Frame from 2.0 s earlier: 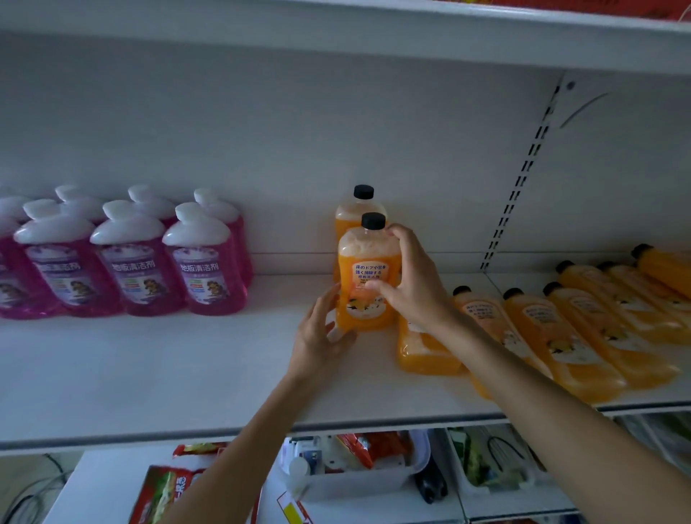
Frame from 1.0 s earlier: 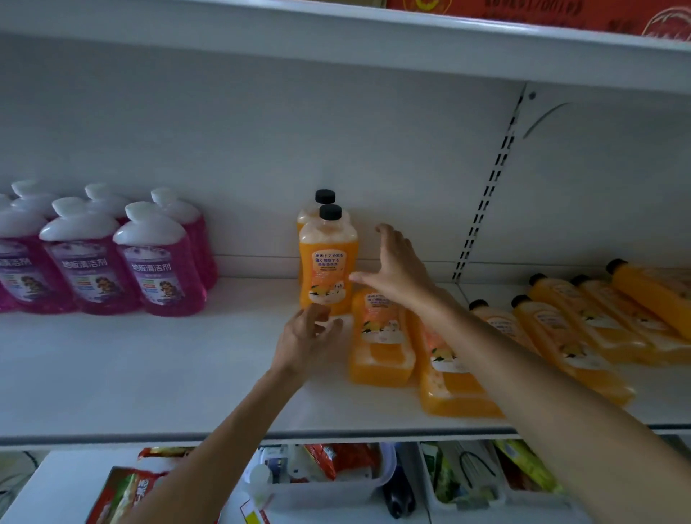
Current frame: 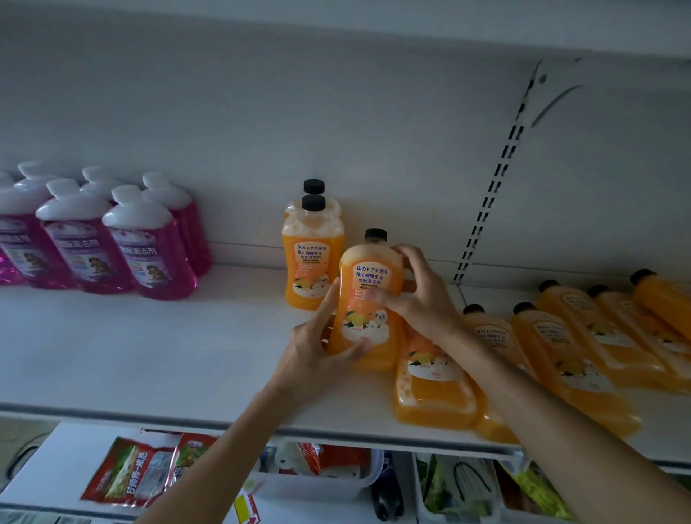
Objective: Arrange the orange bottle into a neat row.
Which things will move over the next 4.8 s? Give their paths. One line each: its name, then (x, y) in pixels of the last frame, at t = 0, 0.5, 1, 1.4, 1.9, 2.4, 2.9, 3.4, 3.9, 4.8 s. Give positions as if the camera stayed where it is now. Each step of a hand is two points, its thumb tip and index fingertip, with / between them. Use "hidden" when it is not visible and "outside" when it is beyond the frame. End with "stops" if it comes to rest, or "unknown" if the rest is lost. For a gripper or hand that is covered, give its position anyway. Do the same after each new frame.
orange bottle with black cap: (367, 303) (366, 287) (382, 260) (374, 244) (367, 241) (371, 224) stops
orange bottle with black cap: (432, 370) (432, 370) (432, 370) (432, 370) (432, 370) (432, 370) (418, 360) (413, 332) (407, 303) (395, 294)
left hand: (370, 341)/(343, 278) (362, 336)/(347, 272) (321, 313)/(312, 275) (319, 311)/(308, 276) (316, 305)/(299, 278) (372, 316)/(352, 292) (419, 350)/(398, 331) (407, 329)/(381, 292) (397, 335)/(376, 289) (381, 333)/(368, 289)
right hand: (359, 290)/(384, 248) (361, 279)/(386, 229) (376, 264)/(400, 216) (375, 248)/(394, 201) (365, 244)/(387, 197) (410, 266)/(425, 272) (396, 302)/(429, 329) (400, 297)/(414, 274) (404, 300)/(427, 245) (392, 294)/(422, 241)

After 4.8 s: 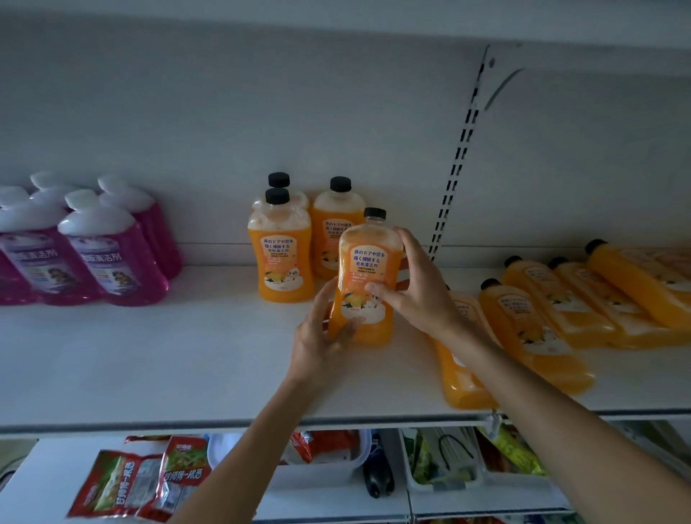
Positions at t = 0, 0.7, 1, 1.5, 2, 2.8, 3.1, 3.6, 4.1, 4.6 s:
orange bottle with black cap: (367, 280) (344, 256) (342, 250) stops
orange bottle with black cap: (462, 362) (462, 362) (462, 362) (462, 362) (480, 353) (466, 320) (469, 299) (459, 291) (454, 290) (453, 288)
left hand: (356, 319)/(341, 277) (333, 317)/(324, 286) (335, 322)/(339, 302) (354, 343)/(362, 334) (471, 347)/(437, 326) (454, 337)/(404, 290) (446, 344)/(413, 285) (428, 336)/(401, 294) (428, 330)/(402, 291) (426, 330)/(403, 291)
right hand: (364, 281)/(389, 227) (341, 271)/(364, 216) (340, 262)/(366, 206) (352, 256)/(372, 201) (439, 310)/(444, 291) (430, 290)/(437, 252) (438, 298)/(450, 237) (430, 297)/(453, 230) (435, 285)/(448, 232) (432, 294)/(451, 231)

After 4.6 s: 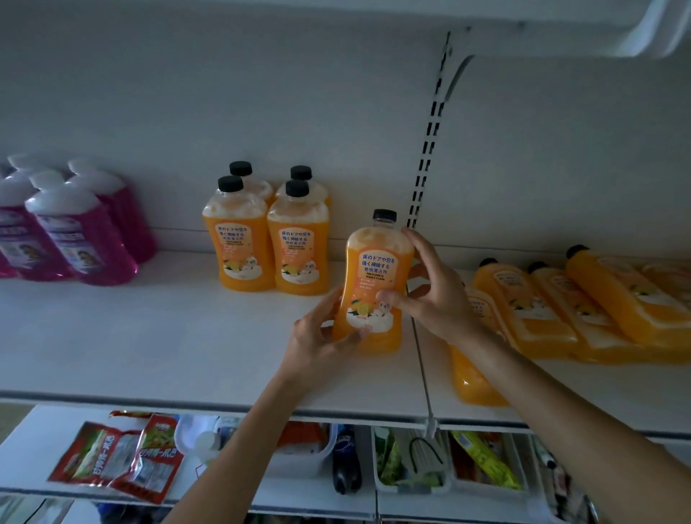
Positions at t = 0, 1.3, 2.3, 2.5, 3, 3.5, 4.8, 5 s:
orange bottle with black cap: (376, 284) (359, 226) (369, 198) stops
orange bottle with black cap: (478, 357) (478, 357) (398, 347) (388, 343) (392, 321) (391, 306) (360, 245) (360, 244)
left hand: (369, 327)/(354, 286) (374, 349)/(375, 326) (392, 342)/(371, 305) (390, 346)/(368, 303) (392, 349)/(355, 274) (394, 364)/(353, 269) (375, 344)/(373, 310) (370, 341)/(370, 310)
right hand: (375, 290)/(402, 227) (364, 242)/(380, 186) (373, 286)/(401, 281) (371, 286)/(389, 287) (395, 315)/(400, 257) (404, 307)/(402, 240) (360, 253)/(376, 202) (359, 253)/(375, 200)

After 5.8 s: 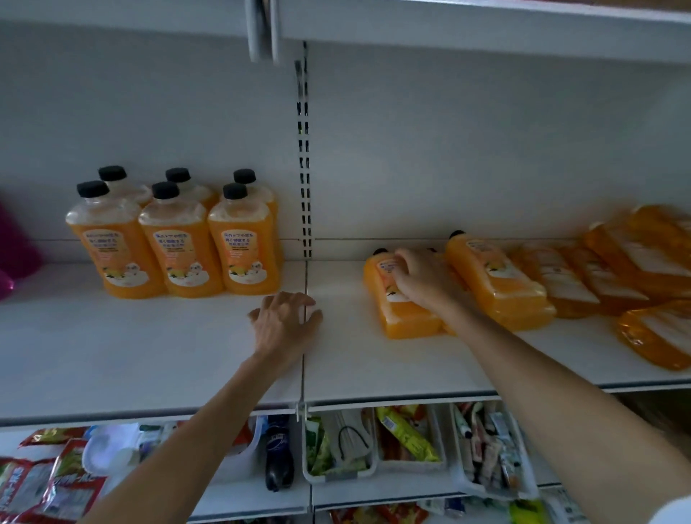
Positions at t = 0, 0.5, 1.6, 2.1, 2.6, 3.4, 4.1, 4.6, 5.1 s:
orange bottle with black cap: (402, 294) (312, 310) (278, 281) (284, 269) (307, 243) (301, 225) (309, 209) stops
orange bottle with black cap: (498, 278) (498, 278) (498, 278) (498, 278) (498, 278) (498, 278) (498, 278) (463, 276) (365, 285)
left hand: (318, 306)/(313, 299) (313, 307)/(311, 300) (287, 318)/(268, 266) (283, 313)/(265, 263) (284, 313)/(284, 291) (280, 315)/(286, 302) (368, 302)/(373, 293) (395, 278)/(395, 283) (368, 317)/(338, 259)
right hand: (395, 263)/(394, 254) (300, 281)/(319, 276) (285, 274)/(307, 225) (292, 268)/(309, 216) (314, 255)/(329, 207) (309, 235)/(315, 184) (460, 233)/(469, 215) (443, 240)/(454, 247) (357, 262)/(374, 234)

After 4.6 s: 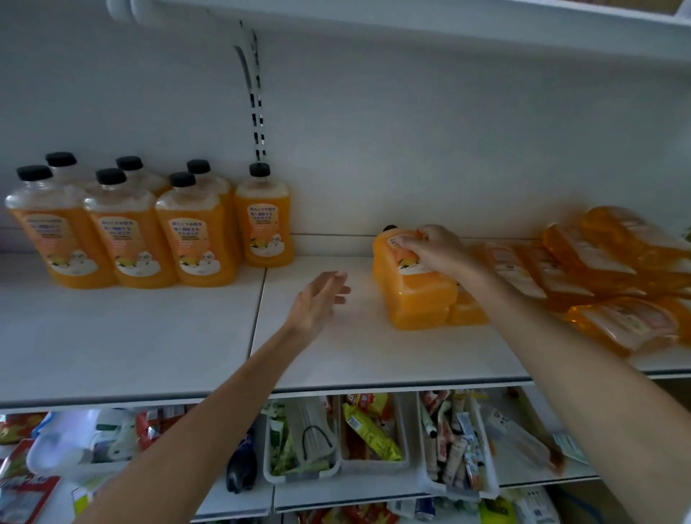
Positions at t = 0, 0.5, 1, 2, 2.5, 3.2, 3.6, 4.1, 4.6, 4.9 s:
orange bottle with black cap: (415, 270) (312, 275) (246, 267) (242, 258) (256, 237) stops
orange bottle with black cap: (412, 311) (412, 311) (412, 311) (412, 311) (412, 311) (412, 311) (409, 288) (362, 293) (366, 287) (357, 263)
left hand: (344, 270)/(347, 276) (314, 307)/(289, 250) (250, 316)/(219, 251) (236, 303)/(221, 278) (229, 313)/(232, 299) (271, 309)/(276, 293) (343, 295)/(346, 285) (365, 288)/(346, 286) (365, 296)/(346, 272) (357, 295)/(331, 255)
right hand: (396, 235)/(409, 243) (304, 252)/(325, 225) (247, 269)/(259, 215) (244, 277)/(260, 216) (256, 254)/(273, 198) (294, 248)/(326, 222) (406, 259)/(407, 249) (362, 263)/(367, 252) (372, 263)/(375, 241) (360, 260)/(367, 213)

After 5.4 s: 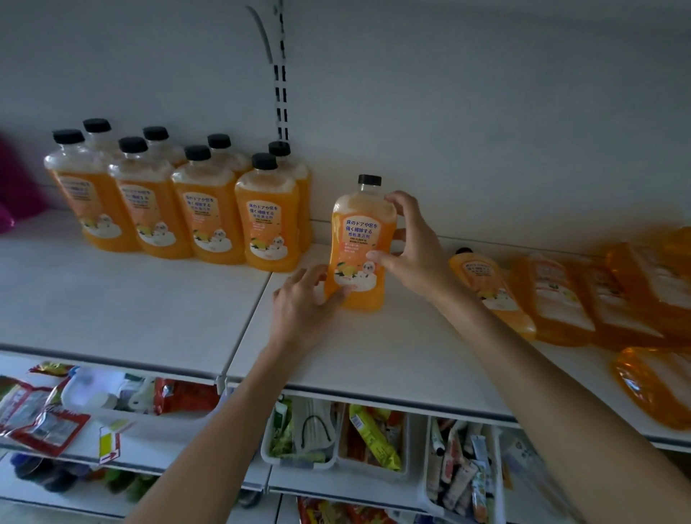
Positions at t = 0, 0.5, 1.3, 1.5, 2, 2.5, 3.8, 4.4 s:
orange bottle with black cap: (360, 247) (340, 220) (329, 205) (350, 212) stops
orange bottle with black cap: (492, 293) (492, 293) (492, 293) (492, 293) (471, 309) (382, 322) (355, 259) (335, 232)
left hand: (353, 284)/(333, 260) (334, 288)/(322, 268) (337, 291)/(329, 280) (342, 297)/(337, 286) (369, 317)/(373, 319) (386, 320)/(364, 305) (345, 297)/(333, 261) (329, 303)/(329, 277)
right hand: (366, 251)/(383, 199) (356, 240)/(372, 192) (335, 220)/(356, 171) (388, 218)/(398, 176) (441, 274)/(454, 268) (362, 284)/(383, 280) (354, 267)/(369, 202) (336, 246)/(353, 189)

